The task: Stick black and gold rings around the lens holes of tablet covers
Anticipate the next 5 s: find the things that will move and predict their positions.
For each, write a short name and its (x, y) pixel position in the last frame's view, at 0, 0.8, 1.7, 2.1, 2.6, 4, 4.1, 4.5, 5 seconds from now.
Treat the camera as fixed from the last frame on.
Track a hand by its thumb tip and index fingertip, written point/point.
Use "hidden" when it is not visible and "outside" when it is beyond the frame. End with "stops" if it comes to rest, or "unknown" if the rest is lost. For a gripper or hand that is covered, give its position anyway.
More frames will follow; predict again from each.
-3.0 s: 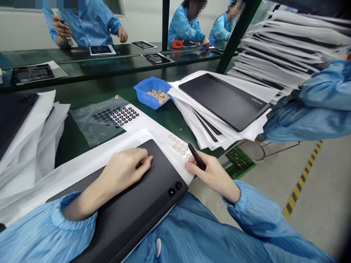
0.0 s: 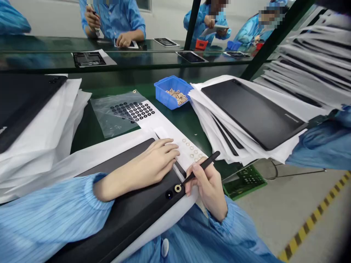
black tweezers: (201, 167) (202, 169) (207, 175) (210, 182) (200, 164) (130, 110) (130, 109) (130, 106) (131, 120)
sheet of black rings with clear film: (126, 113) (126, 113) (126, 113) (126, 113) (126, 113) (117, 110) (116, 109) (119, 105) (120, 103)
gold ring sticker: (178, 188) (177, 188) (177, 187) (177, 190) (174, 182) hidden hidden hidden hidden
left hand: (174, 161)/(180, 159) (156, 199)/(175, 198) (161, 199)/(178, 190) (162, 194)/(170, 189) (162, 193)/(168, 189) unknown
right hand: (194, 164)/(193, 173) (191, 166)/(193, 175) (198, 175)/(196, 178) (197, 182)/(196, 187) (188, 163)/(188, 170) (122, 115)/(131, 119) (122, 114)/(132, 119) (123, 109)/(131, 114) (131, 120)/(128, 121)

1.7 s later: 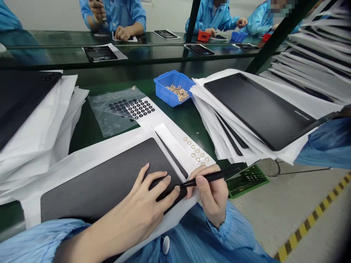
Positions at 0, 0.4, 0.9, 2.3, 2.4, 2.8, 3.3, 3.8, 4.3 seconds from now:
black tweezers: (210, 178) (213, 185) (203, 165) (129, 107) (129, 106) (129, 104) (130, 118) (131, 114) (142, 101)
sheet of black rings with clear film: (125, 110) (125, 110) (125, 110) (115, 107) (114, 106) (117, 103) (119, 100) (118, 100) (114, 99)
left hand: (161, 200)/(179, 191) (163, 196)/(170, 190) (162, 195)/(168, 190) unknown
right hand: (200, 176)/(198, 180) (199, 184)/(198, 190) (189, 165)/(190, 171) (121, 113)/(131, 116) (120, 111)/(131, 116) (121, 107)/(131, 112) (131, 118)/(127, 119) (130, 119)/(134, 123) (135, 111)/(139, 116)

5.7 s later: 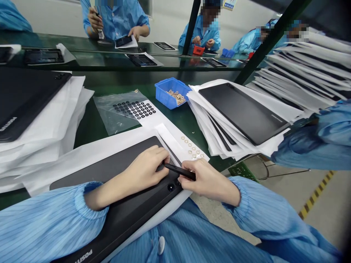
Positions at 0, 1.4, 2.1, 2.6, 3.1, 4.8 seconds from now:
black tweezers: (180, 172) (207, 169) (202, 168) (179, 111) (108, 108) (161, 128)
black tablet cover: (121, 197) (121, 197) (121, 197) (121, 197) (121, 197) (132, 177)
white protective sheet: (118, 194) (118, 194) (118, 194) (118, 194) (118, 194) (133, 168)
left hand: (163, 166)/(165, 168) (166, 180)/(176, 183) (165, 178)/(174, 184) (166, 172)/(170, 175) (165, 176)/(169, 175) (124, 172)/(122, 159)
right hand: (182, 179)/(192, 181) (194, 162)/(199, 172) (189, 161)/(195, 169) (163, 108)/(173, 115) (104, 118)/(109, 116) (155, 146)/(165, 141)

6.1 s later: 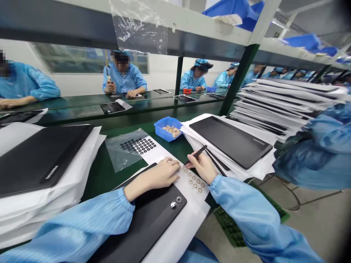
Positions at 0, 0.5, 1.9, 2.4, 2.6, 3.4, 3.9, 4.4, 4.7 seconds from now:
black tweezers: (195, 156) (195, 157) (197, 180) (201, 185) (201, 186) (194, 180) (195, 181) (188, 164) (178, 113)
gold ring sticker: hidden (182, 169) (179, 197) (179, 197) (180, 198) (178, 199) (178, 198) (175, 184) (166, 124)
left hand: (179, 177)/(182, 172) (178, 174)/(180, 173) (171, 217)/(181, 204) (170, 211)/(182, 200) (172, 212)/(181, 200) (172, 209)/(176, 201) (172, 209)/(177, 201) (172, 210)/(176, 204) (171, 211)/(174, 207)
right hand: (186, 154)/(190, 158) (187, 155)/(191, 159) (187, 181)/(190, 188) (192, 186)/(191, 190) (191, 188)/(190, 193) (185, 181)/(188, 185) (185, 183)/(188, 188) (178, 164)/(183, 169) (170, 116)/(171, 118)

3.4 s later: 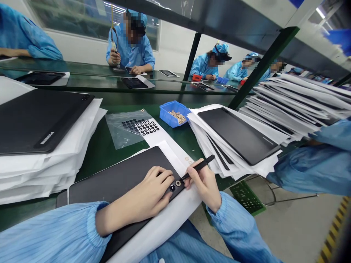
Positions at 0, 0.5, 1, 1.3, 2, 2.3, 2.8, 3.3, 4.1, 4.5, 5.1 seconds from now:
black tweezers: (197, 168) (197, 169) (195, 151) (190, 96) (139, 124) (139, 126) (141, 124) (137, 128) (141, 125) (171, 145) (191, 169)
sheet of black rings with clear film: (135, 128) (135, 128) (135, 128) (135, 128) (129, 126) (129, 126) (130, 122) (129, 122) (129, 123) (140, 128) (140, 128)
gold ring sticker: (178, 183) (178, 182) (178, 169) (175, 106) hidden hidden hidden hidden hidden hidden hidden
left hand: (171, 191)/(176, 185) (170, 191)/(176, 184) (171, 192)/(175, 187) (170, 192)/(173, 189) (113, 132)/(106, 127) (115, 126)/(114, 126) (131, 125)/(132, 127) (132, 126)/(134, 128) (134, 127)/(135, 129) unknown
right hand: (188, 167)/(189, 172) (187, 169)/(189, 174) (185, 149)/(189, 155) (181, 98)/(182, 100) (133, 129)/(139, 130) (133, 129)/(140, 132) (134, 124)/(139, 129) (137, 131)/(131, 131) (133, 127)/(137, 131) (165, 158)/(167, 161) (179, 181)/(183, 183)

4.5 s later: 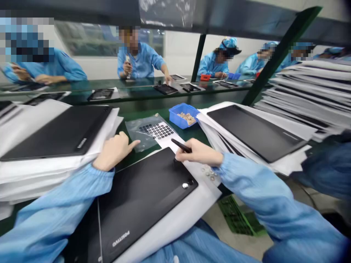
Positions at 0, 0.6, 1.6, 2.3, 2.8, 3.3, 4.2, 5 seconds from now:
black tweezers: (182, 146) (203, 169) (209, 163) (193, 157) (195, 151) (201, 152) (214, 155) (203, 149)
black tablet cover: (140, 203) (140, 203) (140, 203) (159, 180) (156, 186) (151, 195) (49, 135) (84, 127)
white protective sheet: (151, 209) (151, 209) (151, 209) (151, 209) (168, 189) (165, 197) (58, 139) (87, 131)
black lens ring: hidden (191, 182) hidden (186, 182) (191, 183) (203, 180) hidden hidden
right hand: (176, 158)/(178, 161) (191, 180)/(195, 183) (195, 171)/(203, 174) (193, 166)/(202, 168) (193, 160)/(191, 163) (195, 162)/(192, 163) (204, 147)/(199, 162) (194, 145)/(198, 150)

